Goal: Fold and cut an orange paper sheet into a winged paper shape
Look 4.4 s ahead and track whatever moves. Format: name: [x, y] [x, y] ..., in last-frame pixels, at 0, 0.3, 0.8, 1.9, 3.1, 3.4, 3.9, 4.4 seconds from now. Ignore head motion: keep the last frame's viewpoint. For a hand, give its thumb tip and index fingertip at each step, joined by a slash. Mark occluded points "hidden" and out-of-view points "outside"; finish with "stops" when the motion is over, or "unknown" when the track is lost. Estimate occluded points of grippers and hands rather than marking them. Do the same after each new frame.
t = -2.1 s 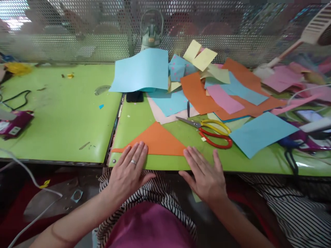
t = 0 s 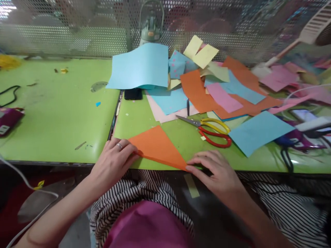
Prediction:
orange folded paper triangle: [157, 146] [152, 141] [152, 143] [152, 142] [149, 140] [148, 138] [151, 138] [149, 143]
left hand: [138, 154]/[138, 152] [135, 154]/[134, 154] [133, 160]/[136, 156] [136, 151]/[139, 144] [175, 174]/[176, 154] [177, 179]/[174, 151] [144, 177]/[131, 142] [132, 171]/[121, 142]
right hand: [188, 164]/[189, 163] [188, 156]/[188, 154] [188, 160]/[187, 161] [183, 151]/[189, 154] [176, 170]/[173, 151] [171, 170]/[175, 150] [170, 166]/[171, 149] [176, 168]/[181, 153]

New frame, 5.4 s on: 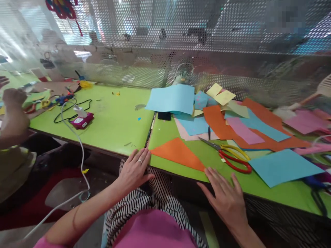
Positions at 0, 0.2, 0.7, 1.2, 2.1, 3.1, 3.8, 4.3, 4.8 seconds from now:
orange folded paper triangle: [177, 153] [178, 159] [192, 141] [203, 124] [186, 140] [192, 142] [197, 156] stops
left hand: [156, 175]/[151, 152] [156, 163]/[159, 154] [174, 133]/[171, 138] [178, 122]/[177, 123] [184, 132]/[178, 131] [185, 147]/[186, 151] [190, 149]/[187, 154] [191, 145]/[188, 150] [191, 146]/[189, 151]
right hand: [201, 182]/[204, 171] [212, 180]/[209, 178] [224, 119]/[224, 126] [212, 125]/[204, 122] [187, 148]/[175, 144] [193, 137]/[194, 131] [194, 137]/[197, 143] stops

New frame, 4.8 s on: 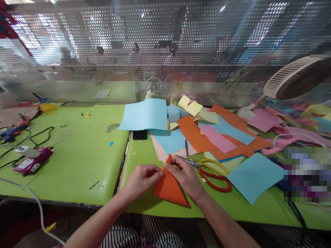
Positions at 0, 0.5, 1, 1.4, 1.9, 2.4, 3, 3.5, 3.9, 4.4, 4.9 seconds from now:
orange folded paper triangle: [170, 187] [169, 185] [155, 167] [148, 167] [145, 165] [145, 166] [144, 166] [148, 165] [148, 165] [148, 166] [152, 154]
left hand: [163, 172]/[163, 178] [161, 169]/[160, 175] [145, 154]/[145, 159] [135, 154]/[136, 156] [131, 153]/[132, 153] [131, 153]/[133, 154] [129, 154]/[131, 154] [135, 151]/[137, 154] [137, 151]/[139, 154] [138, 154]/[141, 155] [140, 152]/[151, 156]
right hand: [165, 163]/[168, 167] [167, 161]/[165, 164] [165, 179]/[165, 176] [159, 183]/[160, 180] [163, 182]/[168, 187] [162, 182]/[163, 176] [164, 184]/[166, 188] [166, 184]/[169, 191] [164, 185]/[167, 188] [152, 177]/[159, 186] [158, 169]/[162, 176]

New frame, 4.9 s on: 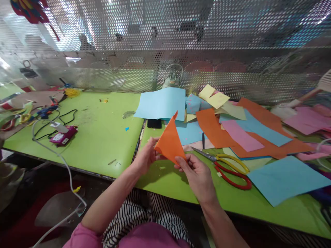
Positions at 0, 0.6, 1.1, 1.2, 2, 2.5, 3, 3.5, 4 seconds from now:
orange folded paper triangle: [170, 143] [178, 144] [175, 148] [177, 150] [164, 148] [174, 153] [178, 155] [170, 176] [192, 149]
left hand: [159, 138]/[169, 144] [169, 150]/[170, 165] [170, 153]/[170, 167] [173, 155]/[171, 171] [157, 150]/[164, 159] [168, 160]/[169, 175] [163, 166]/[171, 163] [168, 167]/[167, 173] [167, 160]/[169, 150]
right hand: [176, 157]/[178, 164] [180, 160]/[181, 167] [178, 163]/[178, 166] [175, 166]/[174, 168] [188, 174]/[189, 179] [173, 173]/[170, 171] [178, 174]/[176, 176] [182, 177]/[181, 172] [195, 158]/[199, 171]

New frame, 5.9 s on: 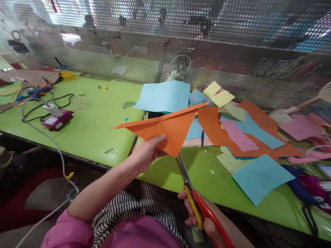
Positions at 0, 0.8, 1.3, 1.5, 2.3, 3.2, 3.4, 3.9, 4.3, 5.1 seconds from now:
orange folded paper triangle: [167, 129] [164, 128] [172, 143] [169, 142] [170, 144] [168, 145] [165, 146] [166, 149] stops
left hand: [166, 134]/[171, 134] [165, 135]/[168, 135] [186, 173]/[184, 154] [180, 159]/[177, 153] [182, 159]/[179, 155] [184, 162]/[177, 154] [183, 163]/[177, 158] [183, 167]/[178, 161] stops

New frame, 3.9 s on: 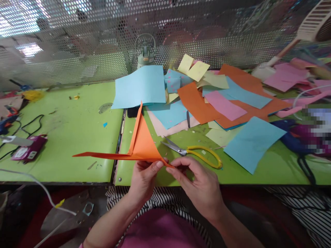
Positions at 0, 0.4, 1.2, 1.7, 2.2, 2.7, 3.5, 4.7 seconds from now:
orange folded paper triangle: [143, 147] [143, 148] [143, 148] [141, 163] [146, 157] [142, 158] [140, 156] [146, 155]
right hand: [170, 165]/[172, 165] [168, 167]/[171, 166] [171, 164]/[171, 167] [170, 168]/[170, 170] [169, 171]/[174, 175] [166, 169]/[172, 174] [160, 165]/[167, 171] [166, 173]/[172, 177]

